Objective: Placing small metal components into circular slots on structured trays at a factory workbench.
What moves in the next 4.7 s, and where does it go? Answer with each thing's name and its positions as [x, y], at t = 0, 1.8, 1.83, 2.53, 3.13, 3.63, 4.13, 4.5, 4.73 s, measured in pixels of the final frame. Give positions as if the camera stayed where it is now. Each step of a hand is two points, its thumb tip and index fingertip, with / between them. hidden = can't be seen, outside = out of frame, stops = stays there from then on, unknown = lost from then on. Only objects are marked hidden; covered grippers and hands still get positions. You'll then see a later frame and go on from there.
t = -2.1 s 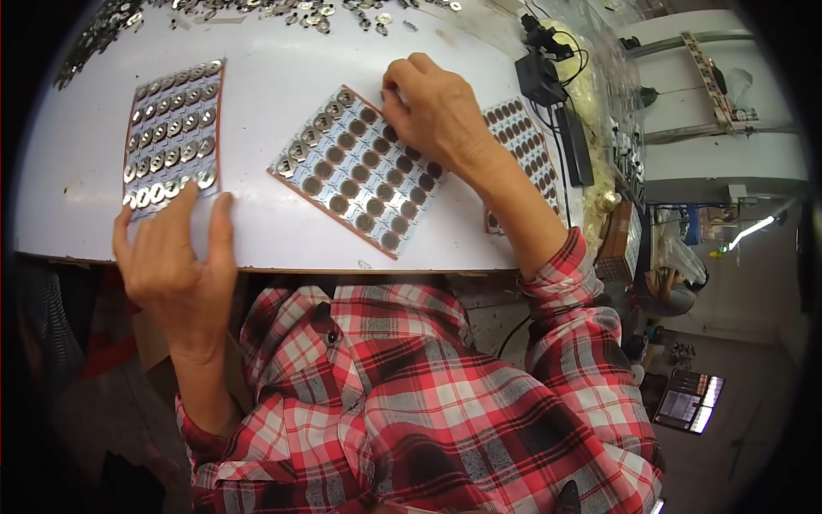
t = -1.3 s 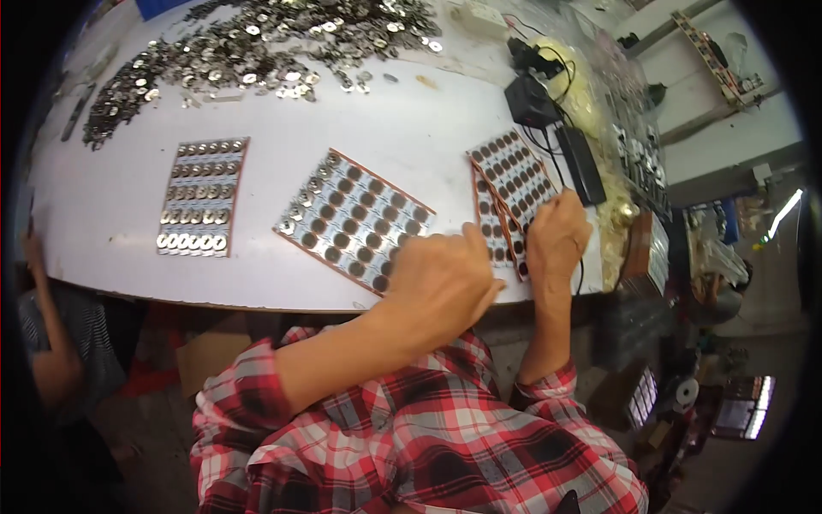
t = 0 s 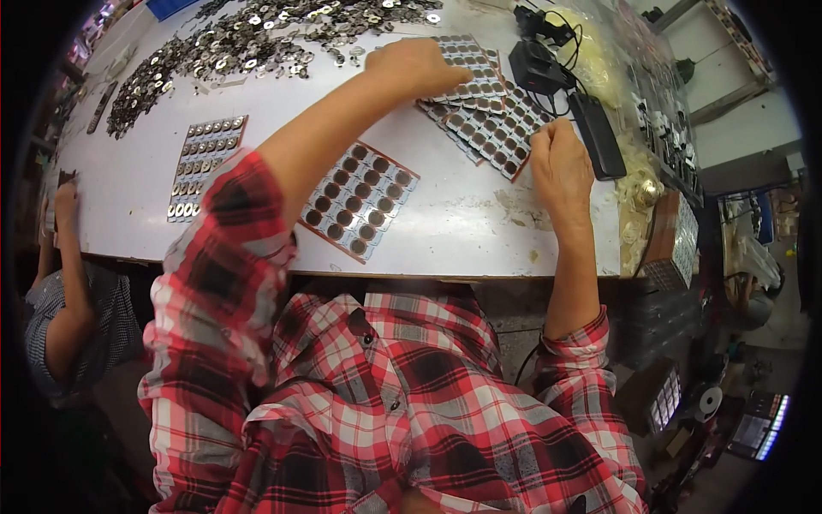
blue circuit panel with round pads, partly filled: [356, 198] [363, 189] [366, 191] [387, 180] [390, 177] stops
stack of empty circuit panels: [482, 105] [391, 67] stops
small round metal clip: hidden [358, 120] [350, 123] [313, 178] [314, 181] [311, 185] stops
small round metal clip: hidden hidden hidden hidden hidden hidden hidden [330, 89] [314, 104]
left hand: [449, 89]/[426, 80] [343, 236]/[300, 204] [348, 239]/[303, 204] [386, 259]/[339, 205] [386, 262]/[343, 204] [391, 258]/[356, 219] [391, 254]/[347, 211] stops
right hand: [543, 128]/[546, 137] [375, 107]/[374, 102] [366, 112]/[365, 105] [337, 173]/[332, 159] [345, 172]/[336, 164] [345, 179]/[331, 173] [334, 70]/[319, 65] [348, 83]/[342, 78] [341, 98]/[333, 90]

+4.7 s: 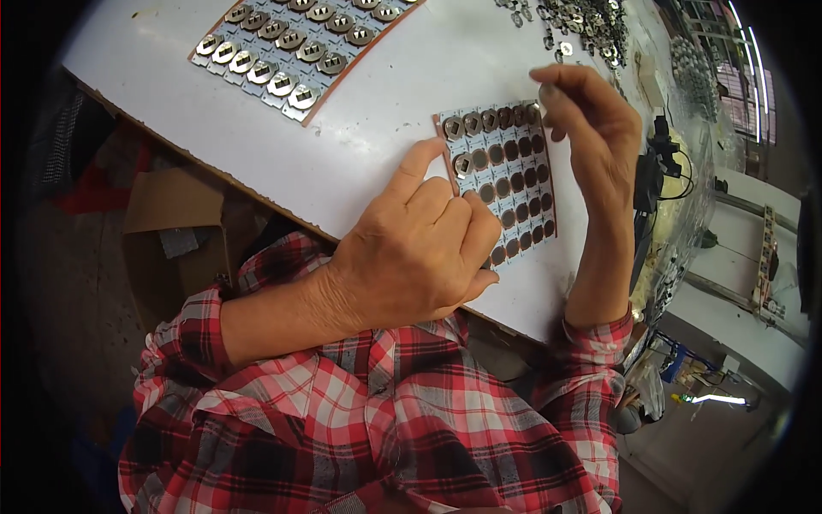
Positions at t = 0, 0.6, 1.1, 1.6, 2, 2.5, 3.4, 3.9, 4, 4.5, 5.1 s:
small round metal clip: [539, 85] [483, 163] [480, 162] [481, 154] stops
small round metal clip: hidden hidden hidden [562, 54] [557, 134] [561, 140] [497, 150] stops
small round metal clip: hidden hidden hidden hidden hidden hidden hidden hidden hidden [563, 131] [550, 147]
left hand: [475, 275]/[469, 212] [472, 283]/[470, 219] [476, 279]/[471, 219] [483, 275]/[471, 203] [479, 273]/[468, 199] [483, 274]/[470, 197] [472, 271]/[483, 197] [475, 273]/[478, 194] stops
right hand: [544, 91]/[537, 71] [493, 162]/[494, 142] [489, 173]/[485, 153] [567, 65]/[564, 53] [571, 131]/[566, 130] [567, 142]/[563, 126] [505, 153]/[504, 136] [585, 82]/[578, 68] [597, 68]/[594, 54] [562, 129]/[560, 111] [541, 149]/[548, 133]

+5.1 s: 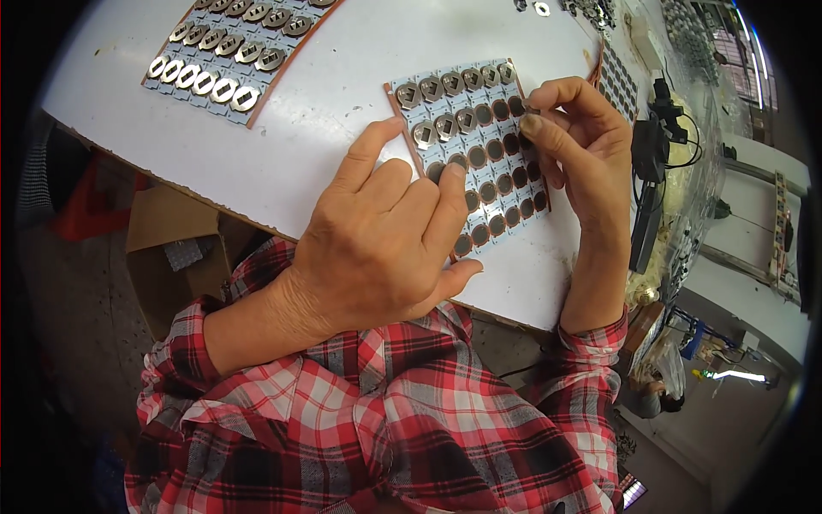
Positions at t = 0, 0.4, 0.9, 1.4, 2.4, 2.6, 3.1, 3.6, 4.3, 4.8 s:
blue circuit panel with round pads, partly filled: [474, 153] [475, 155] [474, 161] [472, 158] [455, 166] [455, 168] [453, 161] [455, 162] [454, 168] [455, 169]
small round metal clip: [529, 112] [513, 115] [503, 125] [485, 123] [467, 129] stops
small round metal clip: hidden hidden hidden hidden [546, 29] [541, 74] [541, 123] [544, 124] [489, 130] [486, 123]
left hand: [463, 259]/[455, 171] [464, 261]/[455, 172] [463, 263]/[452, 182] [466, 264]/[450, 187] [463, 244]/[425, 218] [457, 240]/[427, 218] [458, 232]/[428, 187] [466, 237]/[468, 166] [476, 274]/[457, 175] [472, 267]/[463, 175]
right hand: [525, 118]/[531, 100] [522, 121]/[513, 104] [516, 115]/[505, 100] [499, 123]/[499, 100] [555, 25]/[549, 10] [544, 70]/[541, 63] [567, 115]/[557, 94] [555, 115]/[539, 103] [502, 129]/[499, 111] [498, 136]/[489, 114]

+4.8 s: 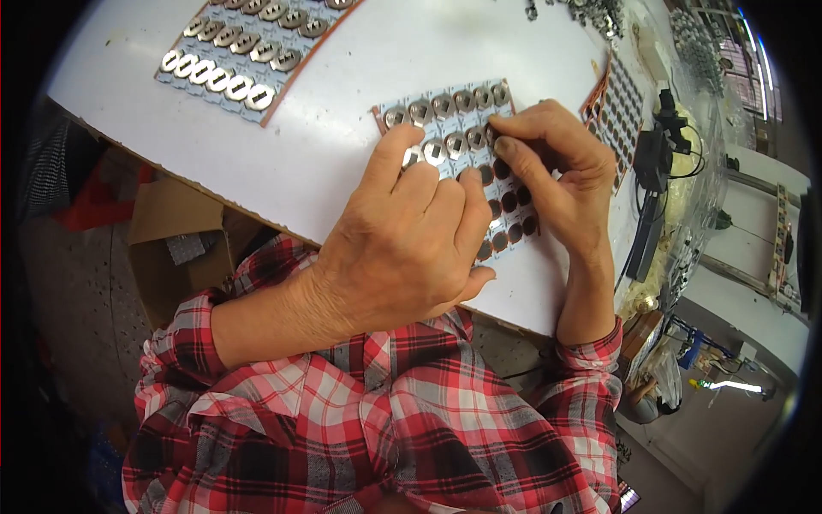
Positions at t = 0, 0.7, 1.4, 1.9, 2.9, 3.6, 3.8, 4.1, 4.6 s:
small round metal clip: hidden hidden hidden hidden [558, 129] [562, 136] [559, 154] [558, 170] [546, 166]
right hand: [504, 145]/[496, 123] [585, 82]/[574, 71] [575, 97]/[570, 90] [604, 127]/[595, 117] [575, 130]/[570, 116] [567, 143]/[569, 133] [571, 162]/[583, 152] [562, 170]/[574, 154] [560, 166]/[549, 148]

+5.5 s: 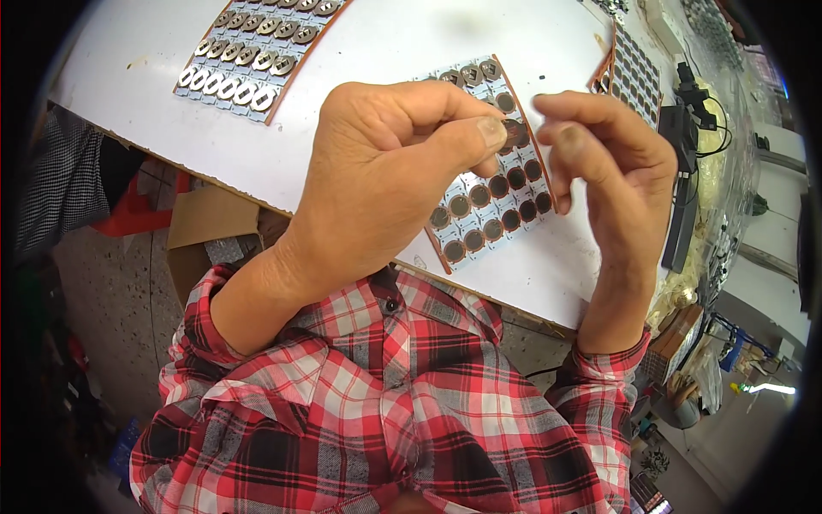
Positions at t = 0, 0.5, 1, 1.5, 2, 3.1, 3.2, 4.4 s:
blue circuit panel with round pads, partly filled: [473, 162] [460, 153] [463, 161] [467, 160] [461, 154] [461, 148] stops
small round metal clip: [511, 134] [522, 111] [504, 109] [502, 108] [499, 87] stops
small round metal clip: hidden hidden hidden hidden [595, 98] [458, 165] [452, 166] [424, 153]
left hand: [497, 124]/[506, 129] [481, 235]/[485, 160] [482, 264]/[474, 179] [495, 249]/[475, 172] [497, 247]/[474, 164] [471, 239]/[464, 203] [470, 239]/[464, 205] [475, 243]/[467, 192]
right hand: [554, 127]/[543, 96] [541, 108]/[535, 89] [521, 108]/[519, 94] [519, 115]/[515, 100] [601, 91]/[600, 76] [477, 158]/[462, 134] [473, 161]/[459, 136] [540, 130]/[540, 94]

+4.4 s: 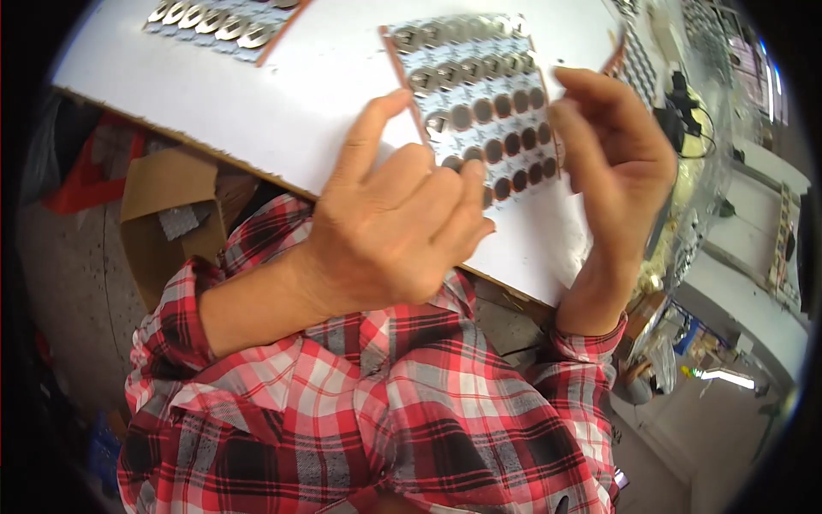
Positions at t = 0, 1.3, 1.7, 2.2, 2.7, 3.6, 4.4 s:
blue circuit panel with round pads, partly filled: [479, 113] [474, 111] [472, 111] [475, 109] [479, 106] [474, 97] [478, 91]
small round metal clip: hidden [567, 193] [507, 154] [458, 115] [460, 110] [458, 98] [458, 98]
left hand: [473, 219]/[475, 165] [468, 229]/[467, 177] [453, 222]/[462, 184] [448, 228]/[459, 185] [449, 222]/[455, 186] [454, 208]/[447, 176] [437, 185]/[442, 156]
right hand: [557, 112]/[562, 77] [568, 192]/[577, 182] [522, 158]/[520, 145] [483, 126]/[467, 86] [480, 123]/[485, 77] [600, 90]/[600, 77] [566, 48]/[562, 35]

